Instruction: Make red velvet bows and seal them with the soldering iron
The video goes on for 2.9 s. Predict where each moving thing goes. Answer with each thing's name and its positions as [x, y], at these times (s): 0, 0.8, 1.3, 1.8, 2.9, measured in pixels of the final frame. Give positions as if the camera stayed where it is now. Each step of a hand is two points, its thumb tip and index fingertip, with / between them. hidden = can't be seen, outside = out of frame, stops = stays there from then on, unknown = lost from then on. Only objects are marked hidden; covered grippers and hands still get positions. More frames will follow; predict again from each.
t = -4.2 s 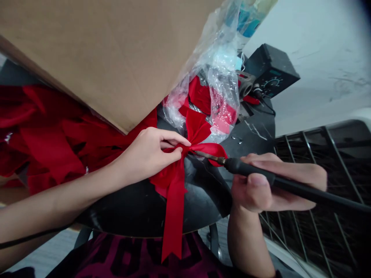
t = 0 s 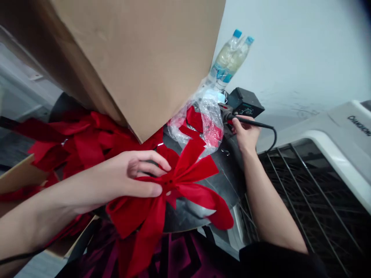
red velvet bow with tails: [165, 187] [60, 208] outside hidden hidden
small folded red velvet piece: hidden [195, 136] [194, 147] [175, 166] [196, 153]
red velvet bow with silver tie: [159, 147] [159, 147] [159, 147] [164, 163] [172, 162]
right hand: [233, 118]/[236, 117] [195, 144]/[192, 139] [195, 145]/[196, 142] [170, 167]/[165, 168] [208, 154]/[207, 150]

